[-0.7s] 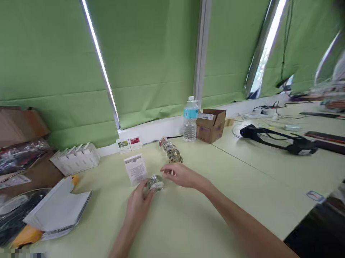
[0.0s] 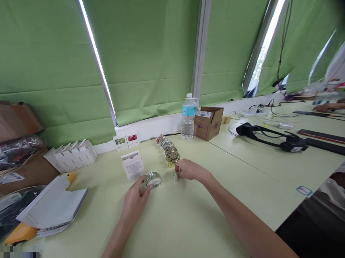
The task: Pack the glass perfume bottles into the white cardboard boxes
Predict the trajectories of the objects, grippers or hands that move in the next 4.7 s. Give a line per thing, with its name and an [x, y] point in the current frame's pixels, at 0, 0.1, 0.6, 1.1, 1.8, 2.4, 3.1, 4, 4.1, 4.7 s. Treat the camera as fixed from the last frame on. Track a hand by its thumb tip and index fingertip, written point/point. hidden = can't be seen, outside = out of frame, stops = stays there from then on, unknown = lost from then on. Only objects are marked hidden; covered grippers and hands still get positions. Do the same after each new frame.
small silver spray nozzle: [177, 171] [177, 171] [163, 165] [151, 171] stops
right hand: [181, 178]/[178, 175] [181, 177]/[179, 175] [164, 167]/[161, 168] [153, 171]/[149, 171] [153, 175]/[147, 176] [151, 174]/[150, 180] [153, 176]/[147, 172] [154, 173]/[148, 175] stops

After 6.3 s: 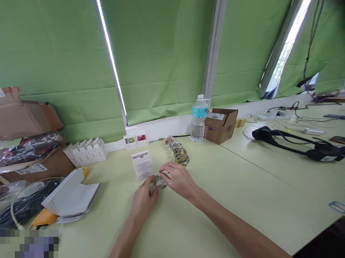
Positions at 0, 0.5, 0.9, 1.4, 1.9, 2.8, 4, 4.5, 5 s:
round clear glass perfume bottle: [158, 182] [160, 181] [160, 181] [160, 181] [158, 183] [157, 182] [161, 171] [162, 168] [159, 173]
white perfume box with green picture: [142, 165] [142, 165] [142, 165] [142, 165] [142, 165] [142, 165] [148, 167] [155, 172] [156, 173]
small shiny perfume cap: hidden [184, 180] [184, 176] [166, 166] [158, 171] [159, 172] [166, 165] [174, 161] [168, 170]
left hand: [158, 186]/[156, 178] [158, 186]/[157, 179] [159, 186]/[156, 178] [158, 186]/[157, 179] [157, 187]/[157, 178] [158, 186]/[157, 178] [144, 176]/[140, 165] [147, 182]/[149, 171] [149, 183]/[149, 171]
right hand: [161, 173]/[160, 174] [175, 161]/[177, 168] [188, 181]/[183, 176] [167, 167]/[166, 161] [160, 173]/[158, 172] [160, 175]/[158, 173] [161, 177]/[164, 171] [168, 172]/[166, 162] [165, 179]/[160, 168]

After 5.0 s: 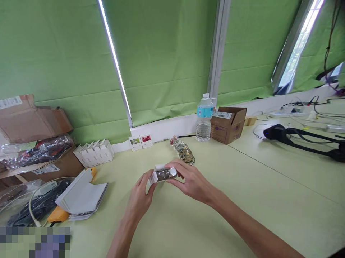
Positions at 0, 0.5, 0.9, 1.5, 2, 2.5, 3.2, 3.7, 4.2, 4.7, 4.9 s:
round clear glass perfume bottle: [164, 174] [163, 177] [161, 179] [157, 176] [155, 173] hidden hidden hidden hidden hidden hidden
white perfume box with green picture: [161, 175] [161, 175] [162, 176] [162, 177] [157, 173] [157, 175] [159, 178] [158, 181] stops
small shiny perfume cap: [173, 171] [170, 176] [165, 179] [161, 175] [157, 172] hidden hidden hidden hidden hidden hidden
left hand: [154, 184]/[155, 172] [154, 185]/[154, 173] [152, 185]/[153, 174] [153, 186]/[154, 174] [151, 184]/[149, 174] [152, 181]/[155, 176] [152, 178]/[153, 174] [151, 175]/[149, 172] [150, 179]/[150, 169] [152, 177]/[152, 170] [151, 176]/[153, 172]
right hand: [170, 181]/[165, 170] [169, 183]/[164, 173] [166, 184]/[160, 178] [162, 191]/[158, 183] [166, 185]/[158, 173] [170, 173]/[167, 168] [168, 174]/[163, 167] [167, 175]/[164, 160] [168, 174]/[161, 167] stops

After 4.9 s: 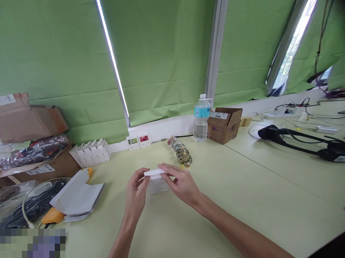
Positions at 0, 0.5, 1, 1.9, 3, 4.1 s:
white perfume box with green picture: [157, 182] [157, 182] [157, 181] [154, 178] [152, 179] [136, 153]
left hand: [149, 175]/[150, 172] [148, 178]/[151, 170] [149, 178]/[152, 171] [151, 180]/[143, 170] [153, 186]/[152, 176] [132, 176]/[135, 180]
right hand: [165, 175]/[157, 167] [165, 175]/[157, 168] [166, 175]/[157, 168] [163, 182]/[164, 162] [161, 189]/[159, 178] [138, 158]/[141, 153]

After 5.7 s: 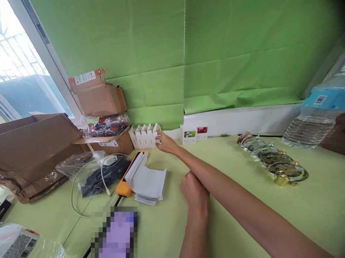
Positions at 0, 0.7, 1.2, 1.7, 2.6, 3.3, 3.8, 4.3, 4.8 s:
white perfume box with printed text: [157, 135] [212, 149] [234, 173] [237, 180] [243, 178] stops
white folded cardboard insert: [142, 176] [142, 176] [142, 176] [142, 176] [142, 176] [144, 172] [145, 171] [143, 169] [145, 168]
left hand: [198, 180]/[201, 181] [203, 173]/[194, 165] [229, 185]/[222, 174] [226, 184]/[214, 170] [164, 178]/[160, 175] [146, 178]/[142, 165] [147, 178]/[143, 166] [147, 180]/[142, 167] [146, 178]/[143, 175]
right hand: [156, 145]/[155, 140] [203, 162]/[196, 157] [247, 186]/[236, 183] [250, 198]/[250, 204] [253, 202]/[252, 207] stops

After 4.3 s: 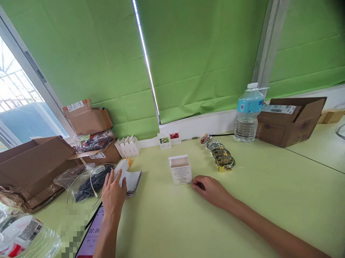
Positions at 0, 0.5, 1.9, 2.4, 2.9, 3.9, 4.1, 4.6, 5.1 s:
white perfume box with printed text: [181, 171] [181, 171] [181, 171] [181, 171] [181, 171] [179, 165] [178, 166] [193, 184] [192, 184]
white folded cardboard insert: [121, 172] [122, 171] [171, 181] [177, 182] [180, 190] [196, 185] [200, 180] [196, 164] [197, 164]
left hand: [124, 180]/[121, 171] [122, 178]/[121, 177] [156, 192]/[150, 175] [168, 184]/[161, 169] [180, 198]/[179, 185] [176, 172]/[177, 164] [180, 170]/[178, 161] [186, 181]/[183, 173] [186, 180]/[180, 170]
right hand: [194, 185]/[196, 190] [195, 185]/[196, 190] [189, 191]/[180, 185] [192, 192]/[183, 190] [189, 200]/[188, 195] [201, 183]/[198, 180] [205, 176]/[199, 173] [212, 164]/[205, 160] [212, 163]/[207, 155]

